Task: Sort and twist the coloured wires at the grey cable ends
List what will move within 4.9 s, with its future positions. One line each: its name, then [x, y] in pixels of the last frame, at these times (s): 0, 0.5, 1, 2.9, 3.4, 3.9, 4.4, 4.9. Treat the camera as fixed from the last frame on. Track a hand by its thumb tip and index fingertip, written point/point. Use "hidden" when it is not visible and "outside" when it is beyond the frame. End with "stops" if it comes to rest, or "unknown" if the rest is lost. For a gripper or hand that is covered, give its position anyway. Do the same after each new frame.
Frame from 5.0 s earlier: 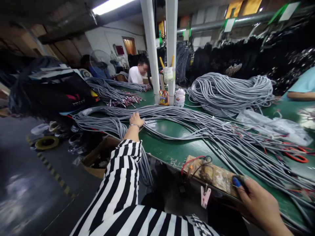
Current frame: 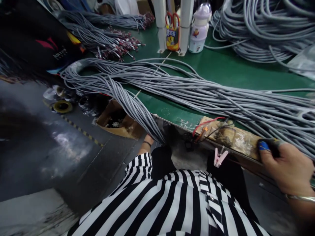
long bundle of grey cables: hidden hidden [154, 86] [155, 57] [178, 79] stops
single grey cable: hidden hidden hidden hidden hidden hidden [181, 98] [174, 228]
right hand: [261, 146]/[279, 155] [262, 146]/[268, 152] [272, 153]/[275, 160] [276, 91]/[273, 89] [304, 125]/[299, 117] [305, 125]/[299, 119] [304, 127]/[296, 121] outside

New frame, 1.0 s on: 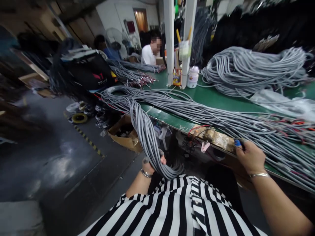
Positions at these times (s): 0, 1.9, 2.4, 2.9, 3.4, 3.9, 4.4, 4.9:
long bundle of grey cables: [165, 102] [166, 88] [180, 101] stops
single grey cable: hidden hidden hidden hidden [179, 104] [174, 146] [165, 171] [159, 163]
left hand: [146, 156]/[162, 153] [191, 84]/[185, 91] [188, 115]/[188, 111] [191, 116]/[186, 116] [182, 101]/[173, 105] [187, 145]/[187, 149] [171, 189]/[167, 191] [190, 168]/[194, 167]
right hand: [236, 143]/[240, 149] [230, 107]/[230, 107] [254, 128]/[253, 125] [254, 128]/[253, 126] [253, 129]/[252, 128] [261, 129]/[262, 126] [232, 163]/[221, 160] [195, 185]/[188, 183]

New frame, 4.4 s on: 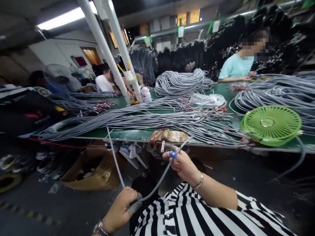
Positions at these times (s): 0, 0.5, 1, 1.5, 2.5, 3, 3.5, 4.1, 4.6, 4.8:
single grey cable: [123, 187] [117, 181] [119, 174] [100, 186] [120, 167] [119, 160] [120, 158] [120, 156] stops
left hand: [140, 204]/[138, 209] [148, 172]/[155, 170] [153, 160]/[156, 161] [143, 168]/[143, 165] [158, 175]/[160, 178] [163, 179]/[164, 176] [162, 174]/[163, 172] [157, 170]/[157, 169] [159, 178]/[162, 178] [158, 171]/[160, 169]
right hand: [170, 151]/[166, 153] [152, 185]/[150, 186] [163, 174]/[161, 174] [163, 166]/[161, 166] [163, 169]/[164, 171] [166, 160]/[172, 165] [164, 170]/[170, 173] [172, 156]/[173, 158] [163, 170]/[164, 175] [168, 152]/[170, 161]

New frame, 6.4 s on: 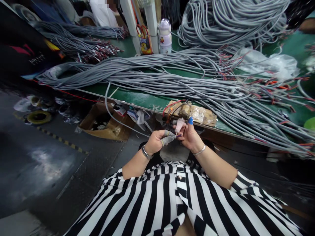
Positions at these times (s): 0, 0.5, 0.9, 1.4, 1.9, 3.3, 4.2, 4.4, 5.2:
single grey cable: [123, 125] [122, 124] [123, 124] [123, 124] [123, 128] [115, 115] stops
single grey cable: hidden hidden hidden hidden hidden [147, 127] [128, 138] [128, 137] [131, 131]
left hand: [174, 139]/[175, 138] [171, 146]/[171, 144] [174, 137]/[174, 134] [175, 138]/[174, 136] [170, 145]/[171, 140] [186, 158]/[179, 150] [162, 158]/[160, 160] [161, 156]/[160, 159] [158, 160]/[162, 169]
right hand: [190, 115]/[177, 125] [186, 119]/[177, 128] [183, 119]/[178, 127] [188, 117]/[178, 126] [189, 128]/[184, 137] [211, 124]/[209, 128] [161, 159]/[159, 140] [161, 153]/[162, 141] [161, 146]/[165, 147]

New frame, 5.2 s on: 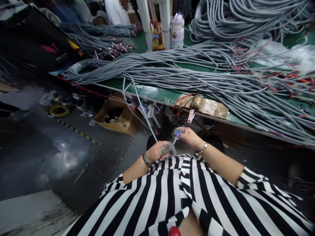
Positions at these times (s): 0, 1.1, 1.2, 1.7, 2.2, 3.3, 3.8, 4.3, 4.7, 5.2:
single grey cable: [147, 119] [145, 119] [145, 119] [139, 127] [137, 128] [120, 126] [119, 125] [119, 125] [123, 126] [136, 124]
left hand: [171, 146]/[174, 155] [177, 139]/[178, 142] [177, 139]/[178, 142] [178, 138]/[177, 136] [180, 140]/[179, 137] [170, 137]/[171, 134] [168, 141]/[172, 137] [167, 142]/[172, 138] [170, 144]/[175, 140] [171, 138]/[171, 139]
right hand: [173, 134]/[177, 136] [182, 130]/[184, 128] [183, 130]/[184, 128] [190, 128]/[188, 133] [181, 143]/[181, 145] [190, 136]/[190, 140] [190, 139]/[191, 141] [188, 139]/[190, 141] [186, 139]/[185, 140] [216, 139]/[210, 133]

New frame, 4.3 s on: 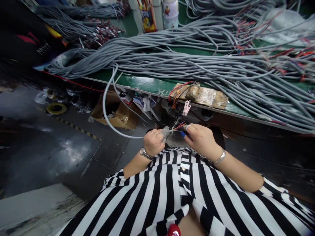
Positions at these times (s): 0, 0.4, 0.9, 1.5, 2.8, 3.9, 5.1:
single grey cable: [108, 121] [112, 122] [128, 120] [133, 113] [132, 110] [131, 111] [132, 103]
left hand: [163, 137]/[167, 132] [166, 138]/[171, 134] [166, 132]/[167, 134] [178, 133]/[177, 135] [176, 136]/[176, 135] [176, 134]/[176, 135] [169, 118]/[172, 121]
right hand: [184, 133]/[186, 134] [181, 133]/[180, 134] [211, 133]/[205, 127] [181, 124]/[182, 122] [181, 125]/[181, 122] [175, 127]/[177, 123] [183, 120]/[184, 117]

